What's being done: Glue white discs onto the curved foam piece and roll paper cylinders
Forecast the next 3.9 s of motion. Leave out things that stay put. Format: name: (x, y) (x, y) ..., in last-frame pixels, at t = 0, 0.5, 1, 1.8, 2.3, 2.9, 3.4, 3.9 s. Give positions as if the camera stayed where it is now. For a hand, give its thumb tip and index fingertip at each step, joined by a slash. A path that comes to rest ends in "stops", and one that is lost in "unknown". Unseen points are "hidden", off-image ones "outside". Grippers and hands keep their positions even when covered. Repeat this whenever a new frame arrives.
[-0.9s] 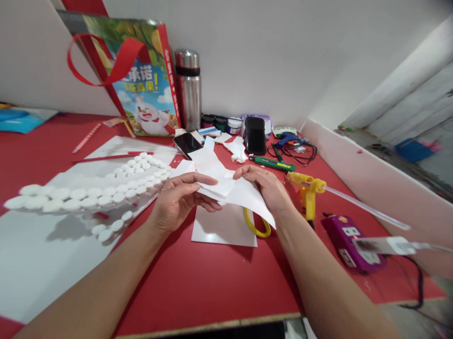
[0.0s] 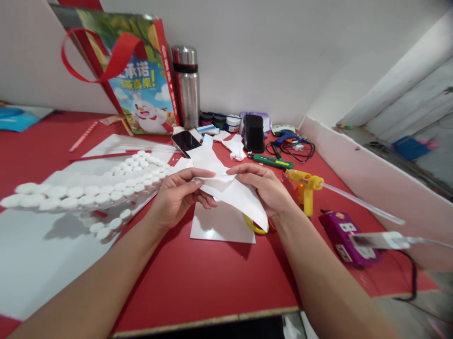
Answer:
white paper sheet: (235, 194) (234, 203) (233, 203) (230, 204) (230, 206) (232, 203) (238, 201) (236, 222)
left hand: (207, 180)/(214, 175) (216, 181)/(220, 182) (220, 191)/(216, 197) (221, 192)/(217, 200) (221, 190)/(218, 191) (208, 187)/(216, 183) (204, 193)/(208, 200) (209, 203)/(216, 215)
right hand: (236, 176)/(232, 172) (237, 184)/(230, 186) (252, 152)/(233, 164) (250, 153)/(233, 158) (217, 194)/(228, 191) (229, 196)/(235, 188) (252, 173)/(251, 174) (212, 202)/(213, 208)

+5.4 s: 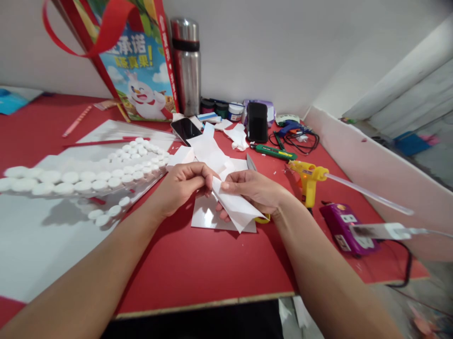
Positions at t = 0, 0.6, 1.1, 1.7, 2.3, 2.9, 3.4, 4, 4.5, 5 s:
white paper sheet: (237, 206) (239, 199) (238, 210) (242, 210) (249, 209) (259, 209) (245, 200) (250, 206) (229, 182) (226, 194)
left hand: (211, 182)/(209, 187) (210, 165)/(213, 169) (228, 189)/(215, 196) (229, 188)/(218, 198) (227, 183)/(218, 184) (220, 183)/(225, 186) (221, 178)/(218, 195) (221, 191)/(214, 200) (216, 180)/(213, 193) (221, 185)/(214, 195)
right hand: (217, 185)/(225, 189) (225, 192)/(231, 184) (217, 194)/(223, 189) (219, 178)/(228, 185) (219, 184)/(219, 195) (223, 183)/(229, 190) stops

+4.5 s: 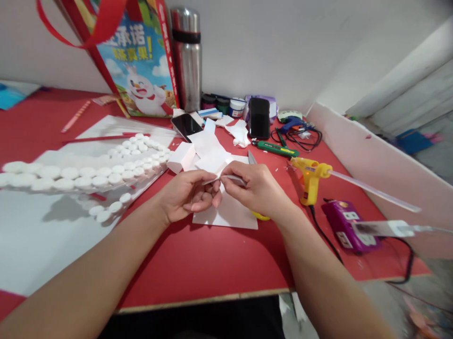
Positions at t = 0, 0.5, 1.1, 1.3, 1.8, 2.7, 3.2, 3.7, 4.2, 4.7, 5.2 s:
white paper sheet: (231, 179) (228, 190) (218, 176) (218, 176) (236, 197) (244, 194) (244, 195) (245, 195) (238, 197) stops
left hand: (218, 177)/(215, 189) (222, 181)/(215, 192) (212, 171)/(218, 187) (214, 174)/(215, 185) (217, 174)/(213, 188) (220, 171)/(224, 178) (217, 172)/(221, 176) (219, 173)/(222, 176) (217, 173)/(221, 179) (218, 174)/(220, 170) (220, 170)/(228, 169)
right hand: (224, 180)/(223, 184) (225, 179)/(228, 187) (224, 176)/(219, 178) (222, 173)/(221, 178) (219, 172)/(224, 179) (225, 161)/(223, 173) (216, 170)/(226, 175) (220, 169)/(227, 174) (218, 171)/(223, 171) (218, 171)/(222, 174) (221, 168)/(225, 171)

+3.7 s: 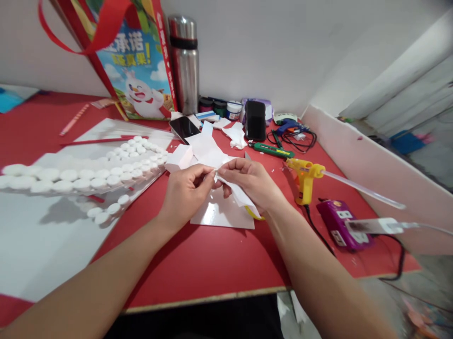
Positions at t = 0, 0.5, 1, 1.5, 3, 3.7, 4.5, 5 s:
white paper sheet: (241, 195) (235, 197) (233, 198) (234, 196) (228, 195) (241, 195) (225, 196) (231, 196)
left hand: (216, 173)/(219, 177) (214, 174)/(217, 180) (215, 175)/(217, 171) (216, 171)/(225, 170) (216, 171)/(217, 169) (216, 175)/(222, 172) (212, 171)/(218, 173) (215, 173)/(223, 169)

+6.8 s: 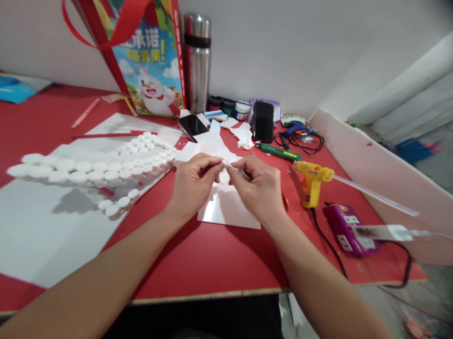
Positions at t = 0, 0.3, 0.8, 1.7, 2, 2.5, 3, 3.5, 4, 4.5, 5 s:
white paper sheet: (229, 168) (227, 166) (229, 168) (244, 184) (232, 169) (234, 169) (232, 168) (244, 185) (235, 172) (228, 164) (231, 165)
left hand: (224, 165)/(228, 165) (224, 164)/(232, 164) (230, 168)/(234, 169) (224, 167)/(234, 167) (227, 168)/(231, 167) (227, 169)/(237, 163) (229, 168)/(239, 168) (227, 165)/(237, 167) (225, 164)/(234, 164) stops
right hand: (225, 166)/(230, 175) (223, 166)/(225, 173) (226, 167)/(229, 174) (230, 167)/(230, 172) (228, 168)/(235, 173) (229, 166)/(232, 170) (228, 170)/(232, 175) (236, 162)/(227, 170) (230, 165)/(234, 171) stops

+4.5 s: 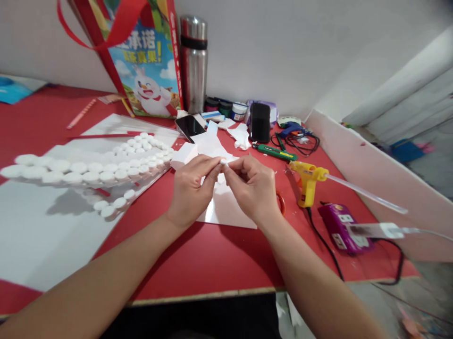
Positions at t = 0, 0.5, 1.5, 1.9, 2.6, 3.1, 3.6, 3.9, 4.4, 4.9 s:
white paper sheet: (224, 164) (227, 165) (222, 163) (226, 160) (232, 167) (234, 178) (226, 167) (223, 163) (228, 169) (236, 173)
right hand: (223, 167)/(227, 174) (226, 167)/(228, 173) (220, 167)/(222, 168) (224, 166)/(227, 170) (227, 167)/(230, 177) (227, 162)/(227, 171) (221, 169)/(228, 177) (222, 167)/(225, 177) (227, 170)/(228, 176) (235, 154)/(227, 165)

